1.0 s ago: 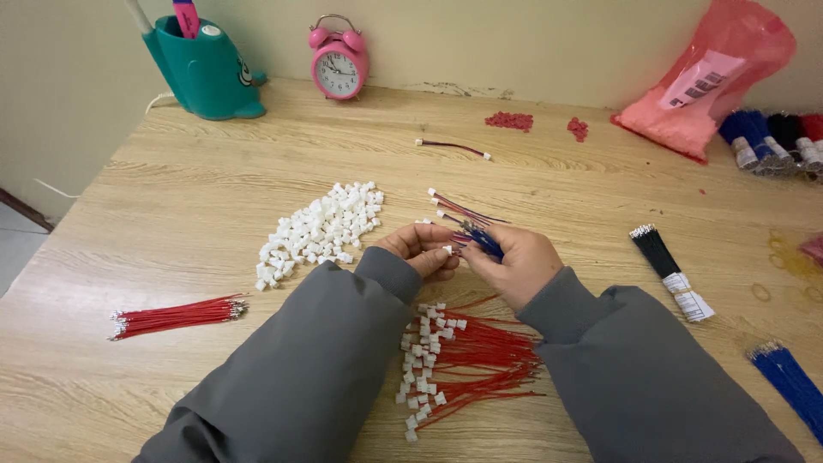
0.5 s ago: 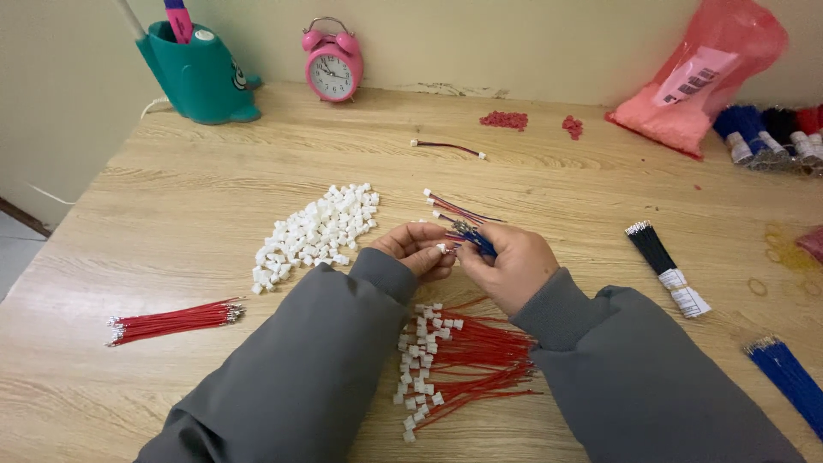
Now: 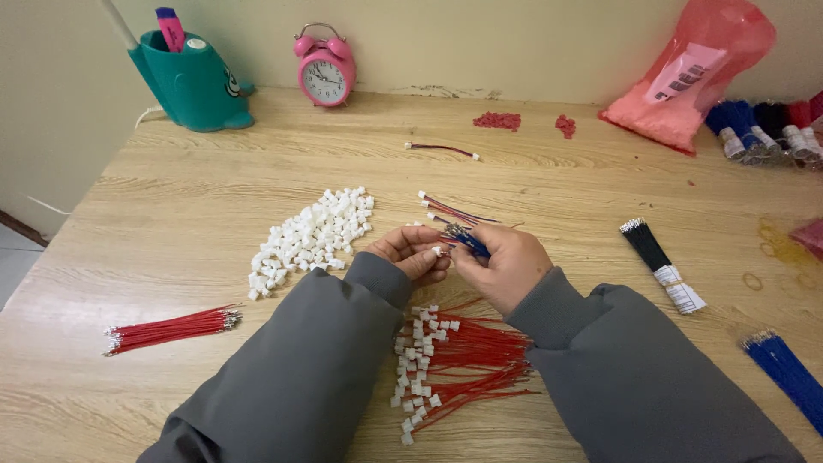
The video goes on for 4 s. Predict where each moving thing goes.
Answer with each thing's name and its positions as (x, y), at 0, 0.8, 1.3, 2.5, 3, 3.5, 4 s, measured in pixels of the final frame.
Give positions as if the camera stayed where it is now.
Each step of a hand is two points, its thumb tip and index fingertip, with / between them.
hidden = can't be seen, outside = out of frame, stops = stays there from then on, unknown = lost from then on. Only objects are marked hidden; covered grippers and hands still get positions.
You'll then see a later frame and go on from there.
bundle of blue wires: (471, 243) (466, 247) (554, 187) (482, 250) (472, 256) (477, 253) (486, 234)
red wire with white connector: hidden hidden hidden (465, 276) (455, 268) (453, 264) (454, 254)
left hand: (435, 253)/(435, 237) (445, 260)/(444, 244) (420, 248)/(422, 232) (443, 270)/(449, 262) (446, 266)/(449, 258) (451, 267)/(449, 260) (435, 253)/(441, 249)
right hand: (457, 253)/(469, 256) (455, 254)/(465, 255) (532, 195)/(536, 210) (466, 259)/(472, 255) (459, 264)/(470, 272) (458, 260)/(461, 260) (462, 242)/(470, 241)

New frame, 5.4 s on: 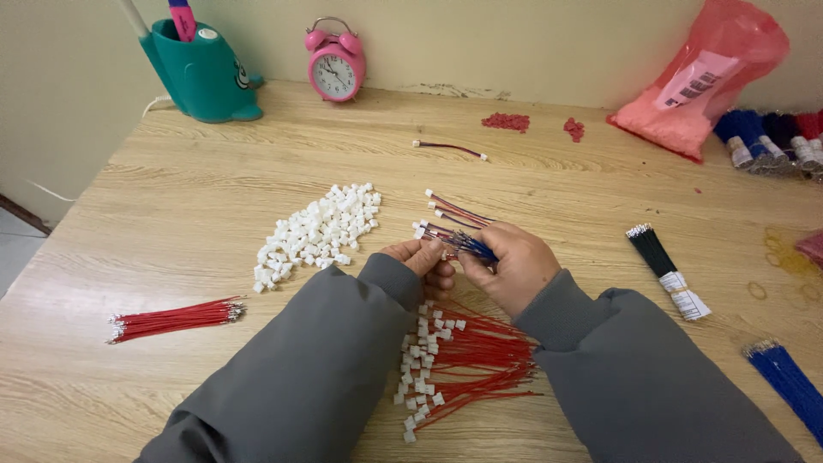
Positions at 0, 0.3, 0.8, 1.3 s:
bundle of blue wires: (477, 248) (476, 249) (473, 252) (530, 198)
red wire with white connector: (451, 256) (452, 257) (451, 258) (463, 241)
left hand: (440, 240)/(442, 257) (440, 241)/(443, 259) (444, 243)/(445, 257) (440, 249)/(424, 212)
right hand: (464, 255)/(473, 254) (465, 255)/(472, 254) (461, 258)/(465, 258) (516, 202)/(501, 210)

